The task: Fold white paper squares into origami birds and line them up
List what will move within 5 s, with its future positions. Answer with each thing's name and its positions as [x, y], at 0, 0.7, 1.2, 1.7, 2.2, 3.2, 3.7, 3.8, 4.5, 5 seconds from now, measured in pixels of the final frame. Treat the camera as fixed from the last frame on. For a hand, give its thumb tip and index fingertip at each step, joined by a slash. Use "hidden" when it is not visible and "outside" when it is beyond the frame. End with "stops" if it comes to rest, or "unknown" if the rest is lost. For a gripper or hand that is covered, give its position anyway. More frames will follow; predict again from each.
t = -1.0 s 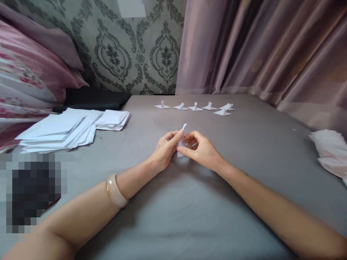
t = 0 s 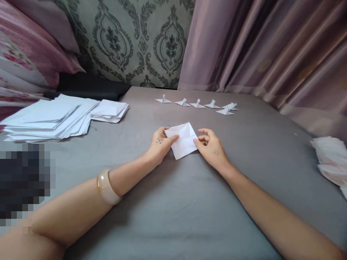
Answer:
left hand: [181, 135]/[175, 130] [190, 157]/[184, 152] [185, 148]/[183, 151] [183, 145]/[181, 148] [183, 145]/[180, 145] [182, 144]/[179, 145] [185, 149]/[180, 144] [182, 151]/[179, 144] [182, 142]/[186, 139] [186, 147]/[188, 149]
right hand: [195, 140]/[198, 132] [197, 147]/[188, 147] [196, 150]/[189, 148] [197, 147]/[194, 149] [196, 146]/[195, 150] [199, 146]/[199, 145] [197, 151]/[187, 150] stops

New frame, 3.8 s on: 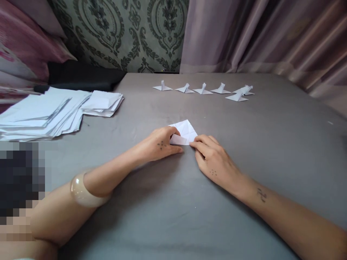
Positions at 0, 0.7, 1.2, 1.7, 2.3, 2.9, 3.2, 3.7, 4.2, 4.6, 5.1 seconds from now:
left hand: [183, 148]/[179, 140] [182, 139]/[187, 134] [187, 144]/[190, 146] [185, 147]/[194, 148] [181, 146]/[196, 146] [185, 141]/[190, 123] [184, 141]/[188, 143] [188, 142]/[184, 145] [189, 139]/[184, 138] [188, 139]/[186, 136] [176, 141]/[181, 141]
right hand: [201, 150]/[188, 148] [201, 150]/[187, 147] [202, 149]/[189, 148] [212, 143]/[204, 146] [205, 143]/[201, 142] [201, 142]/[200, 144] [208, 142]/[201, 145] [202, 144]/[200, 146] [202, 142]/[202, 145] [210, 143]/[203, 141] [206, 150]/[193, 148]

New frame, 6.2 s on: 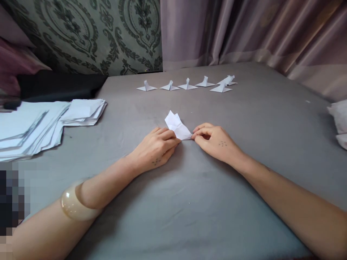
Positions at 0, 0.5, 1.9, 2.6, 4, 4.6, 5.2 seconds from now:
left hand: [176, 145]/[181, 144] [174, 147]/[185, 143] [170, 138]/[173, 143] [175, 137]/[174, 135] [174, 141]/[180, 139] [172, 144]/[187, 142] [173, 136]/[178, 125]
right hand: [197, 137]/[192, 143] [196, 137]/[196, 142] [197, 135]/[191, 140] [192, 137]/[192, 139] [194, 144]/[182, 142] [209, 141]/[198, 145] [192, 134]/[191, 136]

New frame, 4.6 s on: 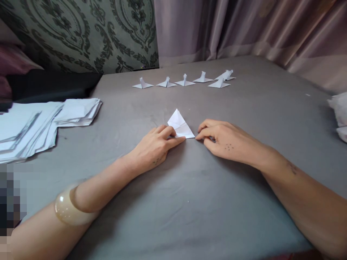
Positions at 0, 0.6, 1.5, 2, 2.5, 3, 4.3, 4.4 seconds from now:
white origami paper square: [180, 126] [176, 126] [176, 126] [176, 127] [178, 125] [179, 126] [177, 126] [175, 118]
left hand: [170, 142]/[185, 139] [170, 134]/[175, 123] [175, 136]/[172, 140] [169, 139]/[173, 122] [171, 136]/[174, 134] [178, 145]/[180, 142] [168, 128]/[171, 128] [164, 121]/[166, 123]
right hand: [208, 138]/[197, 143] [189, 132]/[189, 133] [190, 136]/[190, 139] [193, 140]/[181, 143] [192, 142]/[179, 142] [202, 138]/[189, 141] [193, 130]/[185, 124] [197, 120]/[191, 115]

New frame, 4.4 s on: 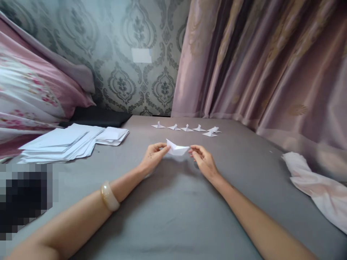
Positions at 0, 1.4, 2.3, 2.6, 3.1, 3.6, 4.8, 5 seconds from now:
white origami paper square: [178, 149] [181, 154] [179, 156] [179, 158] [180, 161] [179, 160] stops
left hand: [171, 149]/[172, 151] [176, 155]/[177, 152] [177, 156]/[177, 154] [177, 156]/[177, 156] [177, 158]/[175, 159] [178, 157]/[175, 157] [180, 161]/[176, 160] [181, 163]/[177, 161]
right hand: [191, 153]/[188, 149] [187, 155]/[185, 153] [185, 156]/[183, 153] [185, 156]/[183, 156] [184, 158]/[181, 157] [185, 159]/[184, 159] [180, 160]/[181, 157] [180, 160]/[181, 160]

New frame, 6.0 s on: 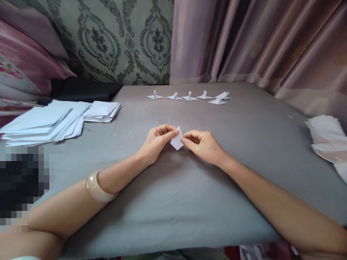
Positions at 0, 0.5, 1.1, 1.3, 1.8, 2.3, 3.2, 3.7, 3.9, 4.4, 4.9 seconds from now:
white origami paper square: [177, 139] [175, 140] [174, 141] [175, 139] [178, 130] [176, 128] stops
left hand: [181, 132]/[179, 134] [178, 129]/[175, 134] [174, 126]/[172, 134] [169, 118]/[174, 130] [176, 130]/[176, 131] [170, 128]/[174, 127] [170, 130]/[173, 131] [170, 130]/[172, 132] [170, 130]/[172, 132] [172, 130]/[172, 134] [167, 132]/[173, 135]
right hand: [182, 140]/[180, 141] [178, 138]/[178, 141] [177, 141]/[178, 142] [179, 140]/[179, 142] [182, 131]/[180, 133] [180, 130]/[179, 128] [180, 132]/[177, 132] [182, 130]/[180, 129] [181, 131]/[179, 132] [181, 131]/[178, 133] [184, 133]/[178, 135]

